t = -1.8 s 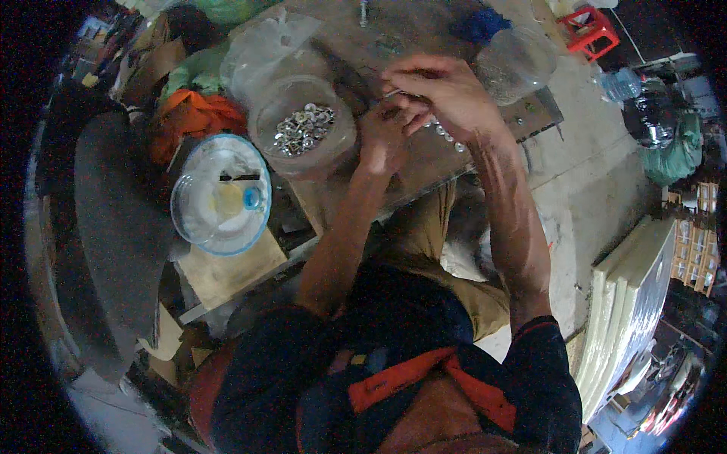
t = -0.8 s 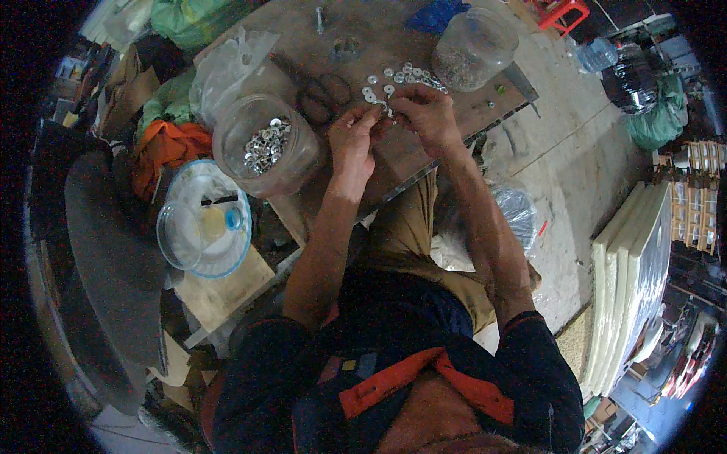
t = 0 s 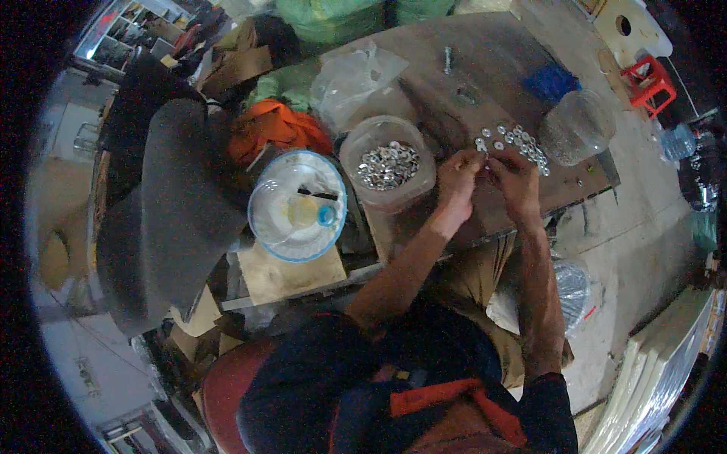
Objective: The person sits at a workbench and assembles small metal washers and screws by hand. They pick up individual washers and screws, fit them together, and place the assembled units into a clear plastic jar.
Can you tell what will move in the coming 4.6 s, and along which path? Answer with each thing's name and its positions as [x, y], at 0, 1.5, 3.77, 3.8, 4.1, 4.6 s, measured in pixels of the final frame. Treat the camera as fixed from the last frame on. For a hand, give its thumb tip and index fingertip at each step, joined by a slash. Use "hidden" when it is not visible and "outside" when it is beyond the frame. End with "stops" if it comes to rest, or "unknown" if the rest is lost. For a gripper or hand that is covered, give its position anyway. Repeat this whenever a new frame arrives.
small metal screw: hidden hidden hidden hidden [517, 158] [501, 160]
left hand: [480, 154]/[480, 152] [505, 140]/[504, 131] [492, 167]/[489, 157] [494, 165]/[492, 156] [494, 159]/[494, 149] [490, 161]/[492, 153]
right hand: [492, 160]/[493, 155] [532, 154]/[526, 151] [516, 142]/[511, 146] [526, 149]/[520, 154] [524, 159]/[520, 159] [506, 163]/[504, 161]

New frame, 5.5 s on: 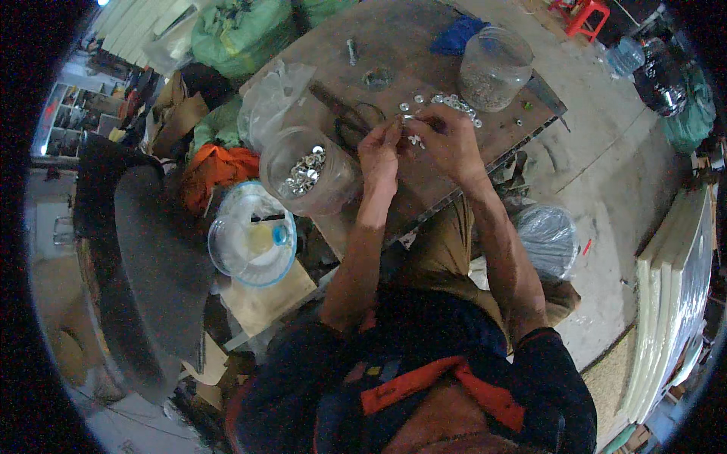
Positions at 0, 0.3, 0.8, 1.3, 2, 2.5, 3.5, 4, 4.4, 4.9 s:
left hand: [397, 127]/[401, 122] [424, 132]/[415, 123] [418, 122]/[414, 119] [406, 133]/[405, 127] [395, 123]/[401, 122] [429, 140]/[418, 127] [419, 138]/[418, 135] [413, 136]/[410, 133] stops
right hand: [408, 126]/[413, 122] [302, 138]/[305, 131] [444, 111]/[440, 112] [418, 120]/[423, 120] [414, 122]/[417, 122] [299, 140]/[300, 131] [435, 125]/[431, 128] [429, 134]/[428, 133] [425, 134]/[425, 130] [422, 133]/[421, 127]

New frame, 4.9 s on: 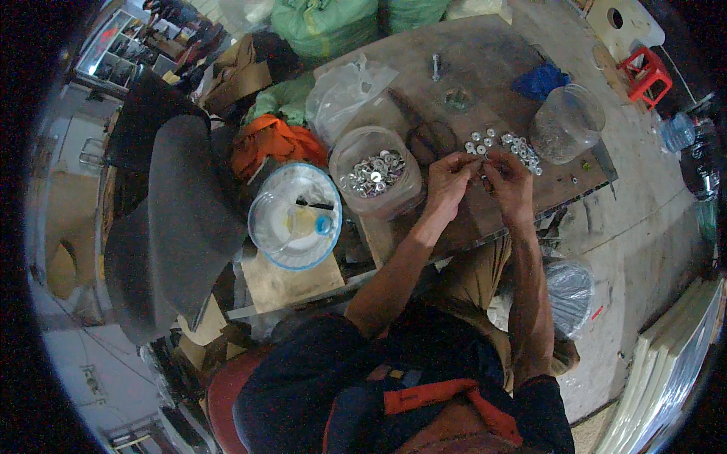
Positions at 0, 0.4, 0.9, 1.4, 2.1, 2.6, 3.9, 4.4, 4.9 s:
silver metal washer: [480, 160] [454, 134] hidden hidden hidden hidden hidden hidden hidden
small metal screw: [484, 160] [460, 135] hidden hidden hidden hidden hidden hidden hidden
silver metal washer: hidden hidden hidden hidden [500, 164] [470, 159] hidden hidden hidden
left hand: [480, 164]/[477, 160] [466, 151]/[468, 149] [491, 170]/[490, 159] [495, 155]/[490, 142] [494, 164]/[494, 158] [453, 166]/[459, 158] [472, 171]/[471, 164] [469, 156]/[473, 155] [484, 138]/[481, 129]
right hand: [487, 166]/[487, 160] [462, 148]/[460, 138] [496, 127]/[488, 128] [528, 165]/[524, 164] [507, 173]/[507, 169] [478, 169]/[477, 163] [480, 176]/[482, 170] [489, 163]/[489, 161] [452, 134]/[455, 120]

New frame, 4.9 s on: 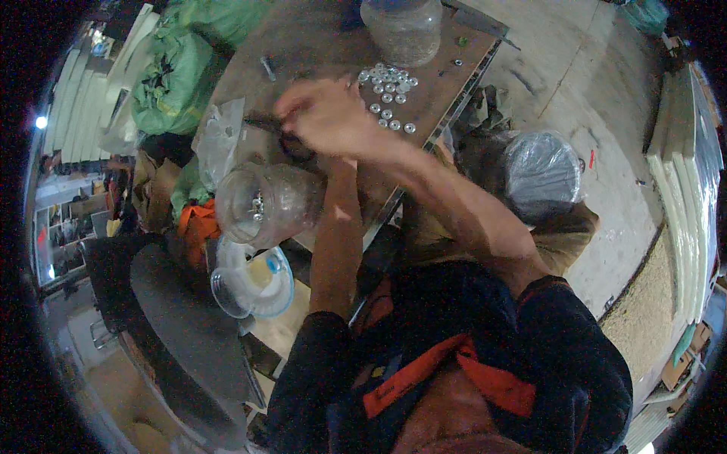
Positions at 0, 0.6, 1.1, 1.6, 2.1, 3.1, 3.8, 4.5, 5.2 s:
silver metal washer: hidden [357, 94] [357, 123] [349, 136] [342, 124] hidden hidden hidden hidden
left hand: [349, 92]/[341, 86] [356, 100]/[349, 101] [350, 128]/[351, 126] [349, 136]/[351, 131] [342, 129]/[343, 124] [403, 136]/[393, 124] [399, 129]/[396, 120] [389, 135]/[387, 130] [371, 120]/[367, 115]
right hand: [289, 127]/[286, 112] [422, 102]/[412, 101] [362, 107]/[361, 97] [358, 132]/[341, 119] [351, 123]/[346, 109] [354, 82]/[355, 83] [421, 104]/[416, 99] [408, 144]/[405, 135] [249, 178]/[232, 158]

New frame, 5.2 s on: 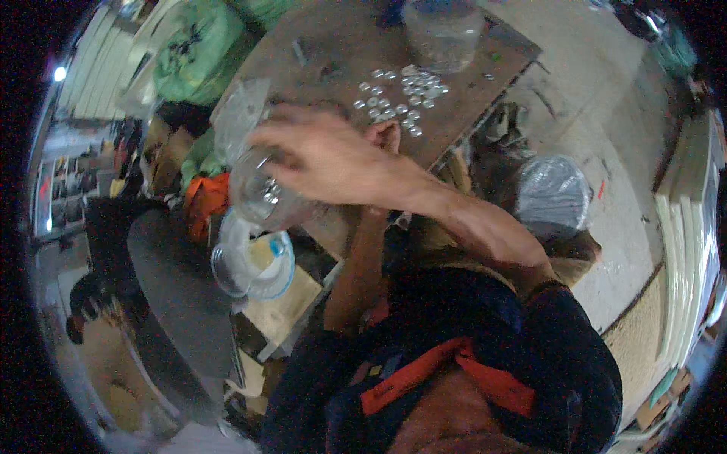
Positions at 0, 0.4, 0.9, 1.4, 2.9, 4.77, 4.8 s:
silver metal washer: hidden hidden hidden [393, 89] [376, 111] stops
handful of small screws: hidden hidden hidden [446, 16] [411, 48] [391, 121] [389, 117]
left hand: [397, 120]/[393, 114] [444, 92]/[425, 65] [423, 93]/[421, 83] [385, 85]/[386, 81] [364, 111]/[368, 106] stops
right hand: [270, 159]/[257, 137] [421, 6]/[429, 1] [417, 16]/[425, 12] [423, 5]/[433, 6] [398, 42]/[393, 41] [381, 107]/[372, 107] [382, 105]/[373, 105]

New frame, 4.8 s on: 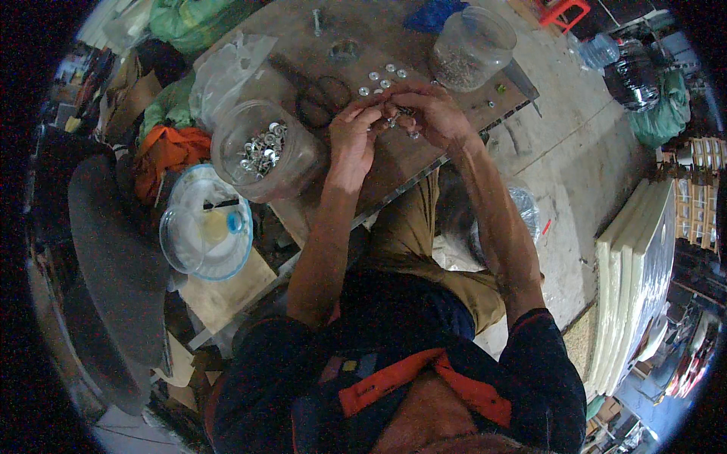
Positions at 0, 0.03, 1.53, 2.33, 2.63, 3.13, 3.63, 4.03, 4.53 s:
silver metal washer: [385, 104] [385, 100] [272, 104] hidden hidden hidden hidden hidden hidden
handful of small screws: [400, 112] [400, 109] [306, 120] [399, 102] [398, 105] hidden hidden hidden [408, 105]
silver metal washer: hidden hidden hidden [377, 97] [374, 97] [372, 99] [376, 97] [254, 115] hidden
small metal screw: hidden hidden hidden [382, 93] [379, 94] [377, 99] [379, 97] [256, 118] hidden
left hand: [376, 101]/[376, 96] [377, 99]/[377, 95] [364, 109]/[366, 101] [371, 99]/[373, 93] [369, 100]/[370, 94] [366, 99]/[367, 93] [370, 102]/[372, 92] stops
right hand: [395, 96]/[385, 93] [397, 94]/[386, 92] [287, 107]/[291, 106] [391, 90]/[387, 82] [386, 93]/[385, 86] [382, 101]/[379, 94] [381, 92]/[382, 88] [283, 95]/[282, 87] [408, 94]/[401, 92]

